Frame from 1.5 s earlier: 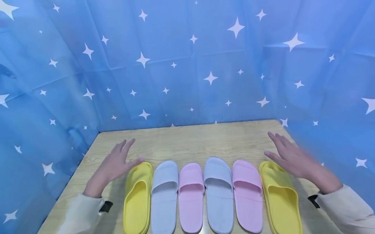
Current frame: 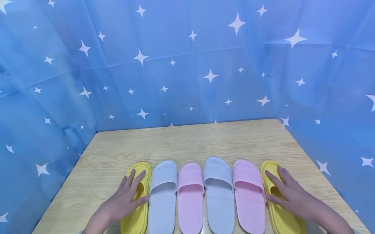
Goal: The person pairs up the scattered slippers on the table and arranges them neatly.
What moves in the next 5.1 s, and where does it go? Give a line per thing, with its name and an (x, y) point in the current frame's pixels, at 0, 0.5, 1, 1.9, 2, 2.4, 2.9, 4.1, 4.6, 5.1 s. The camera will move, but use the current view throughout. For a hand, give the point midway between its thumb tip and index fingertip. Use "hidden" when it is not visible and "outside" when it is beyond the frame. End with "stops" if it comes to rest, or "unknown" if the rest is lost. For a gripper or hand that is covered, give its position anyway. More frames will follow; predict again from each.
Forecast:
yellow slipper: (136, 198) (135, 198) (134, 195) (135, 180) (135, 179) (136, 173) (137, 167) (141, 155) (143, 151) (143, 150)
yellow slipper: (283, 198) (283, 199) (282, 193) (279, 179) (278, 177) (275, 172) (273, 166) (264, 149) (263, 145) (262, 144)
left hand: (151, 183) (151, 184) (150, 178) (150, 166) (150, 165) (150, 160) (151, 155) (154, 145) (155, 141) (156, 139)
right hand: (271, 183) (272, 181) (272, 173) (269, 161) (269, 160) (266, 156) (263, 151) (260, 136) (258, 132) (257, 133)

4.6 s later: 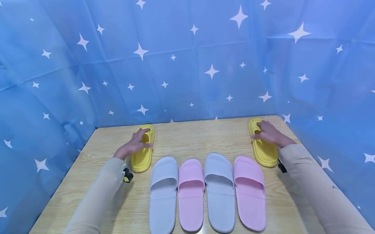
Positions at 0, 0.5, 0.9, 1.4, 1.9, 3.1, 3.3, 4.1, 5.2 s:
yellow slipper: (143, 148) (144, 147) (143, 145) (143, 145) (143, 144) (153, 141) (155, 141) (166, 139) (181, 139)
left hand: (155, 138) (156, 136) (155, 135) (153, 133) (153, 135) (162, 133) (164, 133) (173, 129) (190, 131)

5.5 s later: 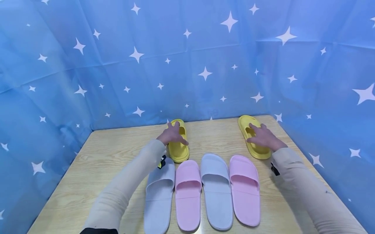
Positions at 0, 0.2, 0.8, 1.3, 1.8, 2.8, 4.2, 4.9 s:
yellow slipper: (178, 140) (180, 140) (187, 139) (194, 139) (200, 138) (218, 137) (236, 137) (234, 137)
light blue slipper: (217, 191) (217, 191) (217, 191) (217, 191) (217, 191) (230, 191) (235, 190) (206, 199)
left hand: (187, 133) (188, 134) (198, 134) (207, 134) (213, 133) (228, 134) (241, 137) (219, 147)
right hand: (253, 132) (253, 132) (252, 132) (253, 132) (252, 132) (252, 132) (253, 131) (258, 140)

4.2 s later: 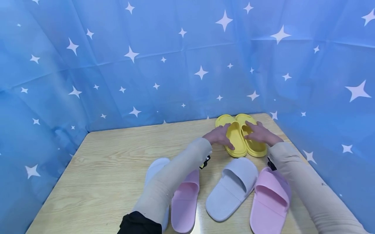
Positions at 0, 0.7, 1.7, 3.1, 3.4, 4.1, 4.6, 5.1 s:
pink slipper: (185, 197) (185, 197) (186, 195) (177, 194) (176, 190) (172, 181) (172, 173) (172, 168)
pink slipper: (271, 202) (271, 202) (268, 201) (238, 195) (236, 190) (231, 180) (225, 172) (219, 164)
light blue slipper: (232, 189) (200, 197) stops
left hand: (237, 135) (216, 146) (203, 180) (190, 174) (190, 172) (185, 168) (185, 160) (186, 158)
right hand: (249, 129) (254, 138) (253, 179) (229, 181) (227, 176) (222, 165) (216, 158) (212, 151)

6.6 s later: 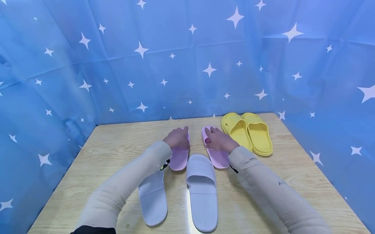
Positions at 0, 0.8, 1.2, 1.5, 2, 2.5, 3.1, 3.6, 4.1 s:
pink slipper: (180, 151) (184, 141) (185, 139) (185, 139) (183, 140) (183, 141) (186, 139) (188, 137) (190, 136)
pink slipper: (216, 148) (213, 141) (213, 139) (212, 139) (213, 139) (213, 139) (213, 137) stops
left hand: (192, 140) (194, 129) (194, 129) (196, 131) (197, 138) (197, 139) (198, 137) (201, 135) (203, 134)

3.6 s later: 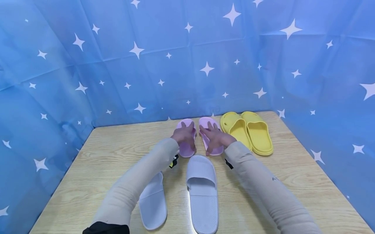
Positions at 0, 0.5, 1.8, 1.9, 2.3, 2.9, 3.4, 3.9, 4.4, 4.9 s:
left hand: (199, 136) (202, 134) (203, 134) (203, 134) (203, 133) (195, 127) (175, 158) (171, 177) (172, 191) (170, 194)
right hand: (208, 140) (208, 139) (208, 138) (208, 138) (207, 138) (209, 138) (199, 179) (194, 197) (195, 206) (193, 205)

